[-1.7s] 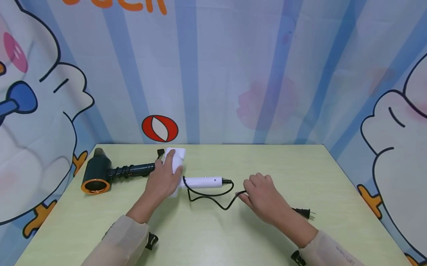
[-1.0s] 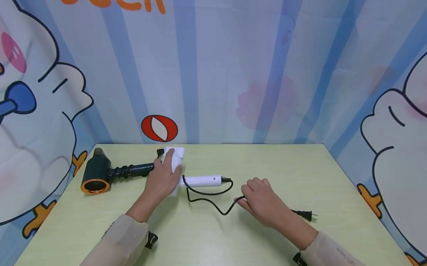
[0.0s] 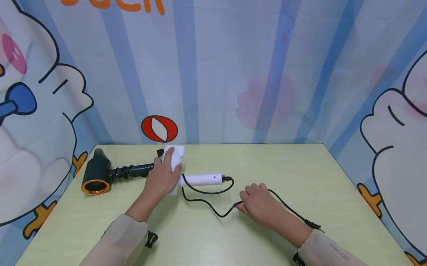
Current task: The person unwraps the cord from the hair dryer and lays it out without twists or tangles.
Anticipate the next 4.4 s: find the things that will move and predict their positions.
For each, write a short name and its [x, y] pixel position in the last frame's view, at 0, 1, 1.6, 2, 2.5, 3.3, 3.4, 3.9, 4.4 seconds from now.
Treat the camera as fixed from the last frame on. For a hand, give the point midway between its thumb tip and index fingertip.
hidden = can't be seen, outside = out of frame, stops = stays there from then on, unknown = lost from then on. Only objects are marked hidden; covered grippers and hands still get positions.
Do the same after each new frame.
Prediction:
right hand: [240, 201] [245, 190] [246, 185] [248, 180] [250, 175] [250, 170] [250, 170] [250, 165] [251, 164]

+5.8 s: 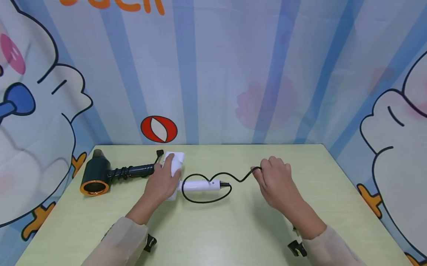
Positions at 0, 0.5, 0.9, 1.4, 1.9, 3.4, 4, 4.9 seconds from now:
right hand: [256, 171] [256, 182] [256, 185] [257, 196] [262, 203] [304, 191] [323, 187] [326, 184]

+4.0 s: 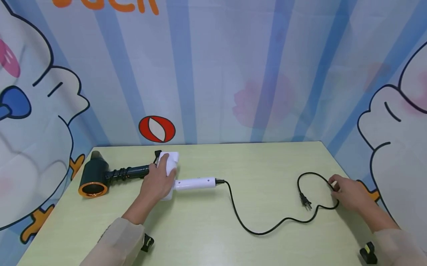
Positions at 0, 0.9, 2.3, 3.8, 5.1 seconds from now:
white hair dryer with black cord: [183, 184] [186, 188] [191, 187] [199, 177] [203, 176]
left hand: [174, 159] [178, 163] [184, 162] [193, 154] [195, 152]
right hand: [322, 184] [325, 181] [330, 200] [320, 163] [317, 161]

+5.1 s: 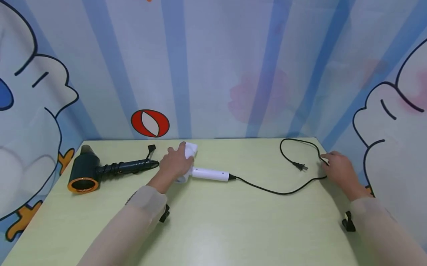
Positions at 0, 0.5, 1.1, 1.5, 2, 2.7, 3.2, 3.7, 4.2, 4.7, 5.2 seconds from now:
dark green hair dryer with orange ring: [105, 171] [105, 171] [105, 171] [105, 171] [114, 169] [114, 182] [117, 204] [120, 225] [135, 230] [181, 229] [199, 228]
left hand: [189, 148] [169, 148] [152, 158] [130, 151] [111, 152] [111, 163] [113, 179] [117, 194] [131, 198] [172, 198] [190, 198]
right hand: [312, 158] [295, 159] [263, 171] [250, 183] [238, 191] [227, 200] [224, 200] [230, 198] [233, 197] [239, 192] [242, 189]

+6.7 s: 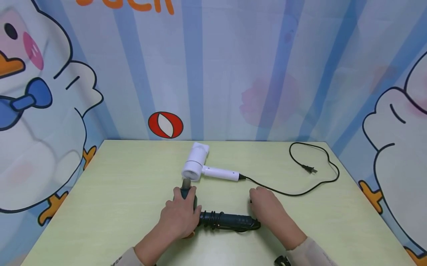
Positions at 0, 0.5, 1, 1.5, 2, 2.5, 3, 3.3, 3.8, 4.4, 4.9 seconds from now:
dark green hair dryer with orange ring: [209, 219] [208, 219] [205, 216] [201, 214] [200, 211] [196, 207] [197, 197] [197, 193] stops
left hand: [199, 192] [198, 191] [196, 189] [193, 187] [191, 184] [187, 180] [186, 171] [187, 167] [187, 166] [191, 164] [191, 166]
right hand: [249, 198] [250, 193] [265, 214] [271, 215] [263, 214] [260, 212] [256, 207] [256, 205] [259, 203] [263, 191] [262, 187]

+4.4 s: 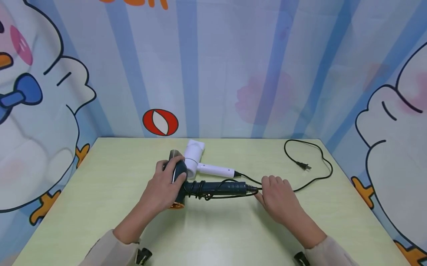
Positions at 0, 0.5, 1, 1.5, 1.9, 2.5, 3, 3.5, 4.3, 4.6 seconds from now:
dark green hair dryer with orange ring: [193, 189] [193, 191] [193, 193] [190, 194] [190, 191] [189, 188] [187, 185] [186, 182] stops
left hand: [186, 162] [187, 164] [186, 166] [184, 167] [185, 166] [182, 162] [182, 161] [179, 158] stops
right hand: [258, 188] [257, 184] [259, 174] [261, 164] [260, 162] [255, 174] [254, 181] [251, 197] [250, 200] [253, 194]

